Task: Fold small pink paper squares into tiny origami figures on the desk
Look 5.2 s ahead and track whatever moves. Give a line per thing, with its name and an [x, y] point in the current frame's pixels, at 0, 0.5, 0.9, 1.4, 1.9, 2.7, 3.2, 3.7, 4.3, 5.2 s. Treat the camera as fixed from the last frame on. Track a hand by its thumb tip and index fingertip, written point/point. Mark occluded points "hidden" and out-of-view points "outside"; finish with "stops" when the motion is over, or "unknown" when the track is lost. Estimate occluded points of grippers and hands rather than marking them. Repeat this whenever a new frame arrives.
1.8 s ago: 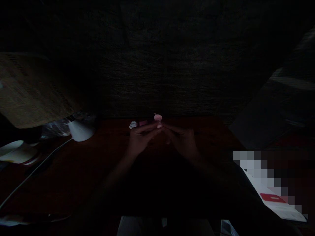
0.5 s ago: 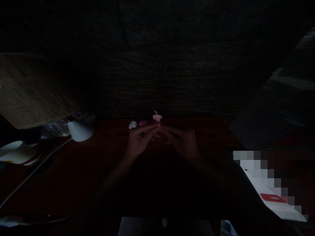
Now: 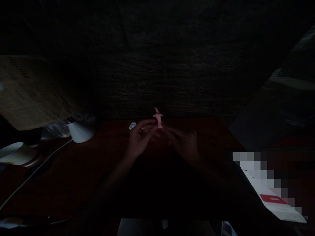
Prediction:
small pink figure body: [159, 123] [160, 123] [160, 124] [160, 125] [160, 128] [158, 128] [160, 127] [160, 127] [160, 128] [158, 129]
tiny pointed pink hat: [157, 113] [160, 113] [159, 115] [158, 118] [159, 121] hidden hidden hidden hidden hidden
left hand: [158, 127]/[157, 121] [158, 127]/[160, 123] [158, 127]/[159, 123] [158, 126]/[160, 125] [160, 129]/[161, 127] [158, 125]/[160, 126] [162, 130]/[163, 126] [163, 130]/[163, 126] [160, 127]/[161, 127] [157, 124]/[157, 124]

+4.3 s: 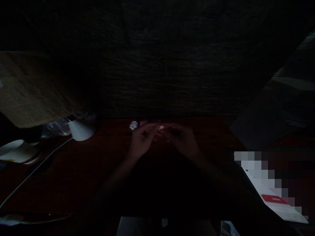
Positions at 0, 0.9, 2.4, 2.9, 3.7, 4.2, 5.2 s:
small pink figure body: [161, 128] [159, 129] [163, 131] [165, 134] stops
tiny pointed pink hat: hidden hidden hidden [174, 119] [169, 126] [170, 125] [167, 125]
left hand: [161, 127]/[162, 127] [158, 124]/[158, 123] [163, 131]/[164, 130] [167, 134]/[166, 133] stops
right hand: [160, 132]/[159, 128] [160, 131]/[158, 127] [173, 129]/[171, 129] [174, 123]/[177, 117] [169, 124]/[167, 122] [169, 123]/[170, 121] [165, 125]/[165, 125]

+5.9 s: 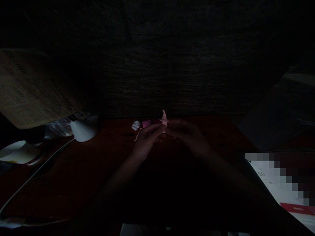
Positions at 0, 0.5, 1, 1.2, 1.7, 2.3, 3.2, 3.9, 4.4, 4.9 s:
small pink figure body: [164, 128] [185, 117] [198, 121] [199, 122] [197, 121] [195, 122] [195, 120] [169, 129] [168, 134] [174, 137]
tiny pointed pink hat: [164, 117] [185, 111] [197, 117] [198, 119] [197, 117] [196, 119] [194, 116] [170, 123] [169, 124] [175, 128]
left hand: [167, 127]/[166, 127] [168, 128]/[169, 129] [168, 129]/[169, 131] [168, 129]/[168, 131] [168, 129]/[168, 131] [168, 129]/[168, 131] [169, 129]/[169, 132] [169, 131]/[169, 131] [170, 131]/[169, 131] [176, 139]/[175, 136]
right hand: [165, 131]/[165, 124] [183, 122]/[183, 120] [198, 123]/[197, 123] [196, 122]/[196, 123] [196, 123]/[195, 122] [195, 124]/[193, 121] [193, 125]/[192, 124] [168, 135]/[171, 126] [171, 134]/[170, 126] [176, 125]/[174, 126]

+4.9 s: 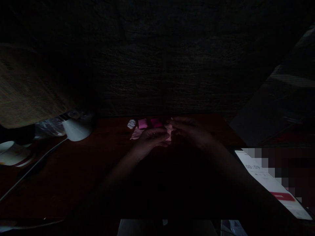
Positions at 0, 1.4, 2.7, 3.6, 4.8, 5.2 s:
small pink figure body: [169, 135] [167, 136] [163, 127] [188, 121] [187, 113] [186, 116]
tiny pointed pink hat: [169, 126] [168, 126] [163, 120] [190, 117] [188, 109] [187, 113]
left hand: [170, 137]/[170, 133] [170, 135]/[169, 133] [164, 129]/[163, 127] [162, 127]/[163, 128] [162, 125]/[163, 129] [159, 124]/[162, 127]
right hand: [170, 123]/[168, 124] [163, 124]/[167, 129] [164, 131]/[162, 124] [189, 124]/[187, 122] [188, 117]/[187, 117] [187, 118]/[187, 118]

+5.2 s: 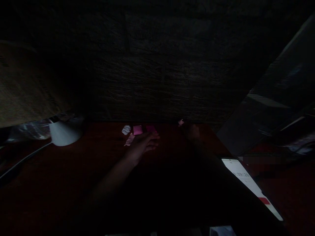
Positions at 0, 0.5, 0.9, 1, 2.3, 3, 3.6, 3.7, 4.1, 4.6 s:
crumpled light pink sheet: [129, 140] [129, 140] [129, 140] [129, 140] [144, 141] [149, 145] [150, 139] [150, 138] stops
left hand: [156, 131]/[158, 134] [157, 131]/[158, 135] [154, 129]/[153, 134] [153, 131]/[151, 135] [148, 144]/[146, 130] [146, 152]/[153, 145] [155, 143]/[153, 130] [155, 143]/[153, 129] [156, 138]/[155, 134] [156, 140]/[155, 135]
right hand: [180, 126]/[180, 126] [180, 126]/[180, 126] [180, 127]/[181, 127] [182, 127]/[181, 128] [161, 132]/[161, 141] [151, 149]/[148, 145] [155, 139]/[153, 137] [156, 138]/[153, 138] [157, 137]/[155, 140] [156, 139]/[154, 140]

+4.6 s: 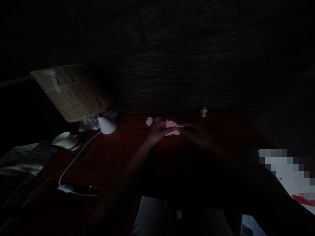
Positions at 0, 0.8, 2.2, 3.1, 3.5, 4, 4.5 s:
crumpled light pink sheet: [173, 128] [171, 127] [166, 135] hidden hidden hidden hidden
small light pink scrap: hidden hidden [180, 124] [181, 127] [179, 126] [173, 126] [176, 127]
left hand: [177, 129]/[176, 126] [175, 127]/[173, 123] [165, 124]/[166, 120] [177, 122]/[180, 126] [177, 123]/[178, 126] [174, 120]/[175, 122] [176, 121]/[178, 125]
right hand: [177, 129]/[175, 130] [176, 129]/[174, 127] [181, 123]/[179, 122] [178, 128]/[174, 124] [177, 128]/[173, 125] [178, 122]/[172, 123] [177, 125]/[173, 124]

